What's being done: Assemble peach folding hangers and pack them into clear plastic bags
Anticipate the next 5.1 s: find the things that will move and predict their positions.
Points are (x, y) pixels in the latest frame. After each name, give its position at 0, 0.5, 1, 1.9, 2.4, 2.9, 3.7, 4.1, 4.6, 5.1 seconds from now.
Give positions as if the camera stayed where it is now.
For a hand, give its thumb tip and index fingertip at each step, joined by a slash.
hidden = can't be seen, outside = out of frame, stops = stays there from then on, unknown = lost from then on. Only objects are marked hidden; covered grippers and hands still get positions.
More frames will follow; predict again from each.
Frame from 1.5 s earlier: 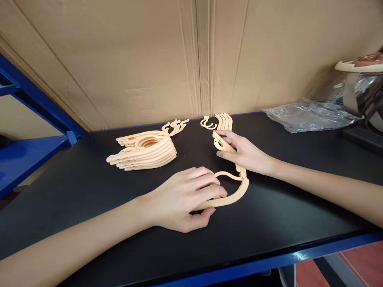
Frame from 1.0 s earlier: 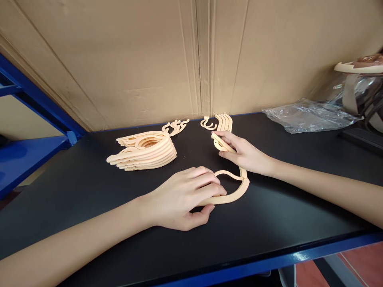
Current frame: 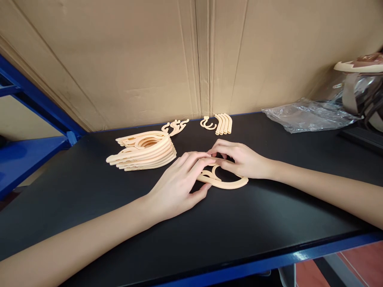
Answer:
peach folding hanger: (215, 173) (215, 174) (215, 174) (208, 166) (205, 168) (205, 166) (205, 168) (202, 163) (127, 139) (134, 140)
left hand: (208, 182)/(216, 163) (212, 187)/(217, 171) (213, 190)/(214, 175) (209, 183)/(203, 159) (209, 183)/(206, 161) (207, 180)/(200, 159) (208, 183)/(207, 161) (202, 176)/(208, 147) (124, 142)/(128, 124) (133, 152)/(133, 126)
right hand: (216, 162)/(207, 160) (215, 163)/(206, 152) (217, 168)/(205, 155) (215, 149)/(216, 157) (213, 153)/(214, 159) (214, 151)/(218, 166) (213, 151)/(215, 165) (231, 123)/(222, 155) (217, 140)/(214, 158) (213, 145)/(213, 160)

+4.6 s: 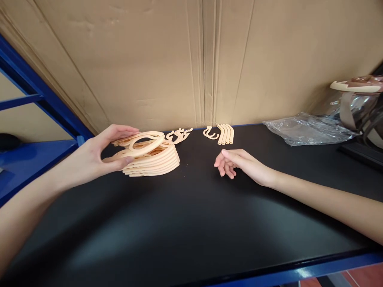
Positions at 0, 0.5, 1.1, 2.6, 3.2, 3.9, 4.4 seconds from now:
left hand: (137, 150)/(140, 133) (144, 159)/(144, 135) (146, 159)/(149, 137) (132, 168)/(136, 134) (134, 163)/(137, 133) (136, 167)/(138, 133) (135, 163)/(135, 133)
right hand: (222, 151)/(217, 168) (218, 156)/(216, 170) (216, 159)/(216, 171) (216, 162)/(216, 172) stops

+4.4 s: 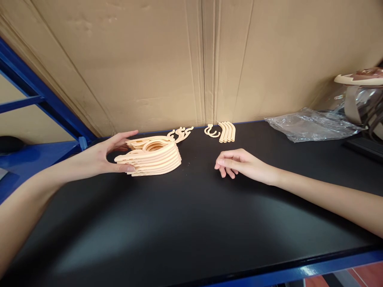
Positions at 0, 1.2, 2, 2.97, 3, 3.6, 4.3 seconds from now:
pair of peach hanger clip pieces: (186, 133) (186, 133) (190, 140) (203, 171) (204, 171) (207, 171) (207, 168)
left hand: (136, 163)/(134, 132) (207, 190)/(212, 173) (206, 191)/(211, 175) (207, 186)/(205, 176) (208, 187)/(206, 177) (197, 178)/(205, 177) (200, 181)/(209, 170)
right hand: (217, 162)/(218, 172) (199, 144)/(195, 143) (193, 152)/(190, 141) (218, 179)/(207, 174) (218, 177)/(207, 172) (218, 169)/(211, 169) (218, 168)/(209, 168)

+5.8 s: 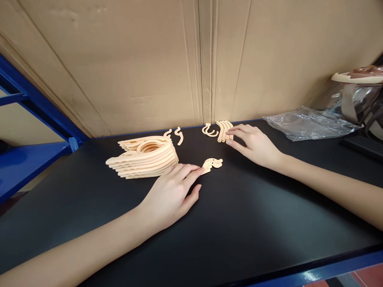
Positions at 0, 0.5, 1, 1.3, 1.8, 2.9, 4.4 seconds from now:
pair of peach hanger clip pieces: (206, 167) (206, 168) (207, 168) (206, 167) (218, 183) (219, 190) (218, 191)
curved peach hanger arm: (231, 127) (235, 131) (241, 128) (236, 121) (216, 160) (213, 167) (213, 167)
curved peach hanger arm: (228, 128) (232, 131) (240, 125) (236, 118) (216, 156) (212, 162) (212, 162)
peach hanger hook: (209, 134) (209, 134) (209, 134) (209, 134) (209, 134) (209, 131) (217, 155)
left hand: (199, 184)/(206, 171) (199, 184)/(206, 171) (199, 184)/(207, 170) (199, 184)/(207, 171) (208, 195)/(218, 188) (207, 200)/(220, 194) (204, 195)/(216, 175)
right hand: (228, 142)/(225, 139) (231, 137)/(232, 127) (246, 133)/(248, 128) (246, 129)/(248, 121) (227, 163)/(224, 157) (206, 125)/(215, 130) (223, 174)/(220, 178)

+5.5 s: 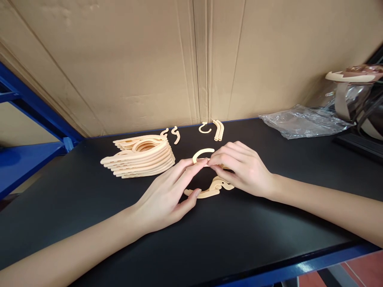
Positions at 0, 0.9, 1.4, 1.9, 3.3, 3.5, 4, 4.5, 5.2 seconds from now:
curved peach hanger arm: (208, 165) (208, 165) (208, 166) (209, 168) (209, 170) (209, 170) (211, 172) (215, 172) (208, 205)
peach hanger hook: (201, 152) (207, 154) (211, 139) stops
left hand: (193, 186)/(208, 163) (194, 180)/(202, 162) (190, 174)/(187, 175) (188, 174)/(185, 177) (190, 173)/(193, 174) (192, 174)/(196, 174) (195, 176)/(200, 176) (194, 175)/(200, 172) (188, 174)/(201, 174)
right hand: (216, 163)/(211, 167) (217, 154)/(219, 159) (214, 149)/(218, 157) (214, 151)/(215, 151) stops

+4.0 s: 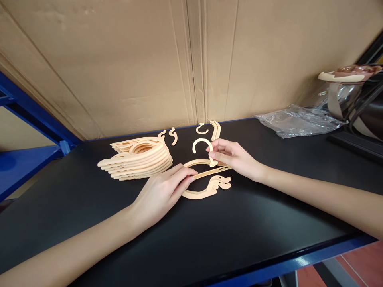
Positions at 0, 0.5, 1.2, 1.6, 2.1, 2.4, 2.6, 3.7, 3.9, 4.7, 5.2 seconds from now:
curved peach hanger arm: (207, 173) (211, 173) (204, 205) (183, 211) (181, 197) (184, 194) (182, 192) (181, 181) (184, 180) stops
left hand: (191, 177)/(196, 177) (190, 176)/(196, 173) (184, 175)/(197, 175) (189, 179)/(195, 178) (194, 186)/(202, 172) (196, 188)/(201, 170) (196, 188)/(203, 180) (190, 180)/(201, 171) (192, 181)/(202, 174) stops
right hand: (208, 155)/(209, 155) (209, 155)/(210, 153) (210, 155)/(210, 154) (210, 154)/(210, 152) (210, 153)/(210, 151) (210, 155)/(211, 151) (210, 154)/(211, 151) (210, 156)/(209, 147) (210, 157)/(206, 147) (210, 162)/(206, 153) (210, 162)/(205, 152)

